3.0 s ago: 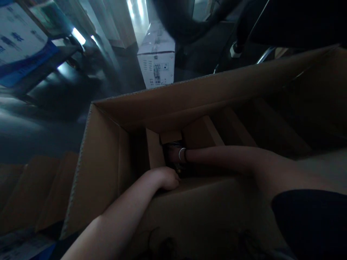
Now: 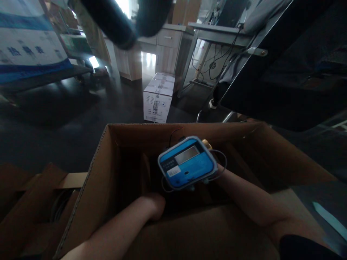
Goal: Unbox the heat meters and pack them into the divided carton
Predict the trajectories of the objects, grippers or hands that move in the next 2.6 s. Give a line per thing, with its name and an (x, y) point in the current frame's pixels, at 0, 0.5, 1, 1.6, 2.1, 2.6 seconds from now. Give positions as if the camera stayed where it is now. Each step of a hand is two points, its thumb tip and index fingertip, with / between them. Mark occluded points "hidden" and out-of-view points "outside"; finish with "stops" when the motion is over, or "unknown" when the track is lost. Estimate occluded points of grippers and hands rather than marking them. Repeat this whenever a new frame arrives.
blue heat meter with cable: hidden (169, 181) (168, 186) (161, 184) hidden hidden
brown inner box lid: (145, 173) (145, 176) (143, 175) (145, 174) (144, 173) (170, 181)
brown inner box lid: (193, 162) (193, 162) (193, 162) (193, 162) (193, 162) (196, 170)
left hand: (155, 217)/(158, 214) (159, 219)/(158, 213) (160, 214)/(156, 215) (161, 213)/(158, 216) (158, 190)/(155, 192) (170, 185)/(174, 173)

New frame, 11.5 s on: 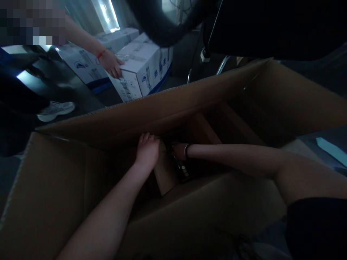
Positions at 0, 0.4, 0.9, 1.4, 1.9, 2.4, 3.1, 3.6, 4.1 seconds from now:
blue heat meter with cable: (179, 159) (179, 158) (183, 171) hidden hidden hidden hidden hidden hidden
brown inner box lid: (164, 170) (166, 165) (171, 168) (178, 166) (183, 152) (182, 155) (152, 155) stops
brown inner box lid: (205, 129) (205, 129) (205, 129) (205, 129) (219, 141) (217, 142) (223, 139) (183, 143) (181, 146)
left hand: (156, 147)/(158, 144) (155, 140)/(162, 136) (168, 140)/(170, 139) (175, 146)/(176, 139) (184, 148)/(186, 142) (187, 150)/(189, 145) (185, 151)/(187, 149) (195, 160)/(192, 157) (204, 169)/(212, 167)

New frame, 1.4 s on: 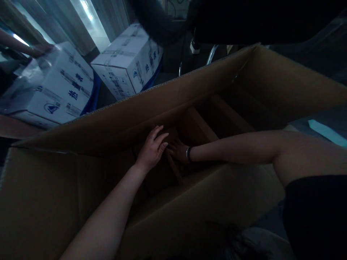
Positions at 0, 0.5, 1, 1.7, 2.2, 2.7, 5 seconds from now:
brown inner box lid: (172, 165) (179, 149) (179, 152) (148, 155) stops
brown inner box lid: (199, 126) (211, 136) (210, 136) (215, 133) (177, 141) (175, 144) (173, 143)
left hand: (169, 144)/(170, 137) (179, 145)/(181, 139) (183, 146)/(185, 142) (181, 148)/(183, 145) (192, 155)/(189, 153) (201, 163)/(208, 161) (194, 165)/(208, 160)

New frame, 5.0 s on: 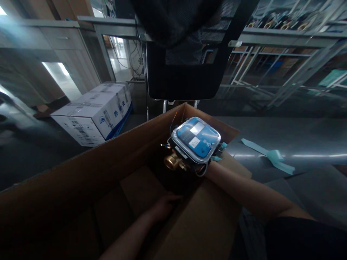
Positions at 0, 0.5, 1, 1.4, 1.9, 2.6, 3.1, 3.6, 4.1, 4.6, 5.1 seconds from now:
blue heat meter with cable: hidden hidden (173, 173) (169, 173) (173, 183) (166, 176) hidden hidden hidden hidden hidden
brown inner box lid: (142, 189) (142, 189) (140, 189) (143, 189) (147, 189) (155, 197) (158, 185) (168, 177) (165, 177) (167, 177) (170, 177)
brown inner box lid: (184, 146) (184, 146) (184, 146) (184, 146) (184, 146) (184, 146) (184, 146) (189, 154) (172, 150) (184, 146) (192, 157)
left hand: (172, 210)/(185, 199) (178, 206)/(185, 197) (180, 206)/(185, 198) (175, 209)/(187, 197) (167, 206)/(179, 202) (136, 176)/(142, 172) (159, 194)/(165, 181) (173, 173)/(175, 167) (165, 179)/(169, 172) (169, 181)/(172, 171) (178, 174)/(180, 166)

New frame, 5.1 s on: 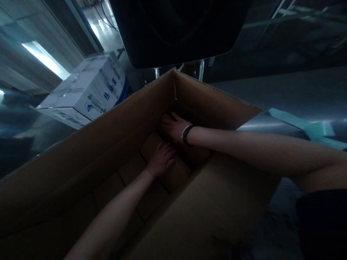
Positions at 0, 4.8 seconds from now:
left hand: (174, 160)/(177, 151) (198, 170)/(203, 162)
right hand: (169, 142)/(159, 135) (181, 136)/(175, 121)

